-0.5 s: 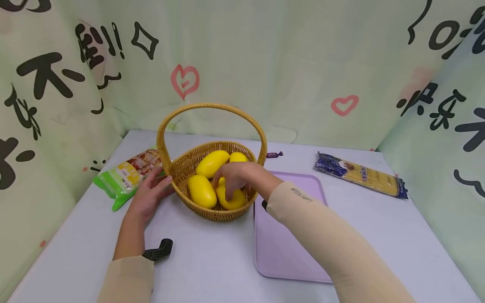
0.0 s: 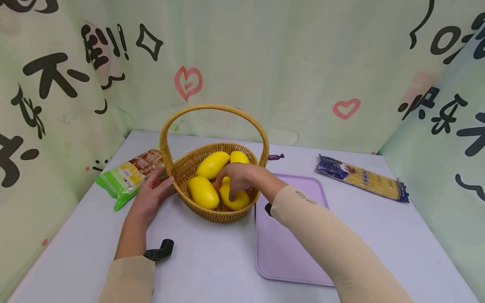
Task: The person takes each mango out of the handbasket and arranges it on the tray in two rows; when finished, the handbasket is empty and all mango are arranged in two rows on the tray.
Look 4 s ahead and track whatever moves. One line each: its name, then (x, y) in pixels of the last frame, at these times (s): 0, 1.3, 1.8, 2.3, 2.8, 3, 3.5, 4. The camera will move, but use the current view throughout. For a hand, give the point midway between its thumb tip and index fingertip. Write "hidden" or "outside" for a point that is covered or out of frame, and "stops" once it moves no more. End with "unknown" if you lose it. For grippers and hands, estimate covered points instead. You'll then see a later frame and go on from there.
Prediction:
yellow mango: (233, 194) (251, 180) (280, 192) (292, 187) (278, 190) (276, 191) (278, 190) (273, 186)
right hand: (231, 194) (251, 177) (278, 188) (288, 183) (276, 184) (274, 185) (277, 184) (279, 181)

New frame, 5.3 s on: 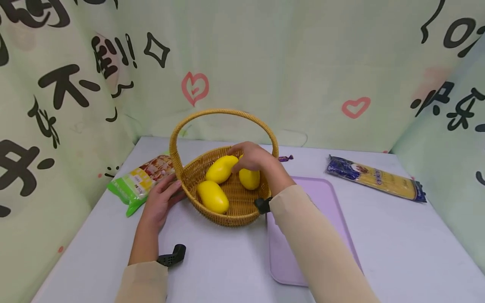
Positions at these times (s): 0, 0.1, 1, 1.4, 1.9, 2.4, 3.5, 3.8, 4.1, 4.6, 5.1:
yellow mango: (249, 174) (250, 175) (247, 179) (243, 175) (240, 171) (254, 172) (321, 178) (325, 188) (322, 193) stops
right hand: (237, 162) (239, 163) (242, 177) (239, 172) (238, 171) (252, 173) (317, 176) (319, 184) (317, 189) (316, 190) (293, 181)

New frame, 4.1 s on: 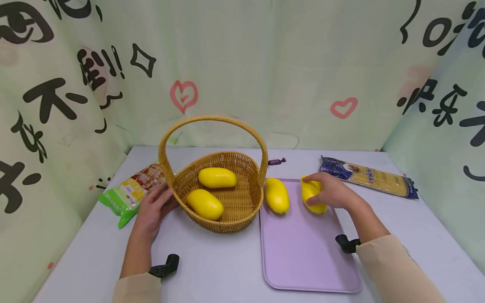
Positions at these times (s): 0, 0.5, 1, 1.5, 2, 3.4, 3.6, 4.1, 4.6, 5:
yellow mango: (217, 178) (217, 178) (217, 178) (217, 178) (217, 178) (216, 177) (215, 172) (221, 169) (227, 176) (239, 190)
right hand: (309, 190) (308, 192) (284, 183) (239, 174) (225, 169) (219, 173) (220, 167) (226, 163) (231, 171) (246, 183)

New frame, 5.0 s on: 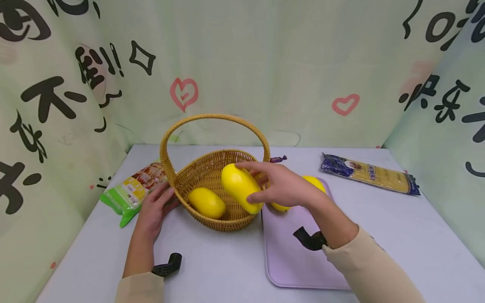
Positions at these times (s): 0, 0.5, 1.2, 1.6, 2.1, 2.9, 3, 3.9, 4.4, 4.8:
yellow mango: (242, 189) (271, 207) (286, 236) (285, 238) stops
right hand: (249, 181) (277, 200) (287, 229) (284, 230) (283, 229) (267, 209) (258, 203) (215, 187) (210, 195) (209, 197)

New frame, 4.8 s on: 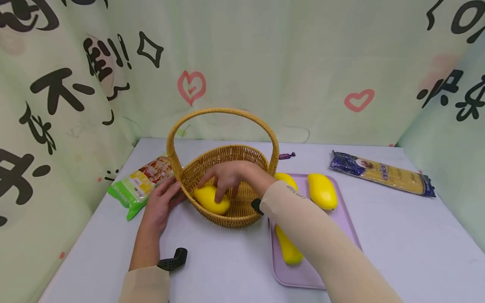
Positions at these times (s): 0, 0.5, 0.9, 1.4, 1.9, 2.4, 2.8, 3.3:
yellow mango: (211, 199) (211, 199) (216, 188) (238, 179) (258, 192) (298, 205) (320, 212) (333, 232)
right hand: (215, 194) (216, 193) (222, 184) (242, 174) (267, 188) (305, 203) (327, 208) (340, 227)

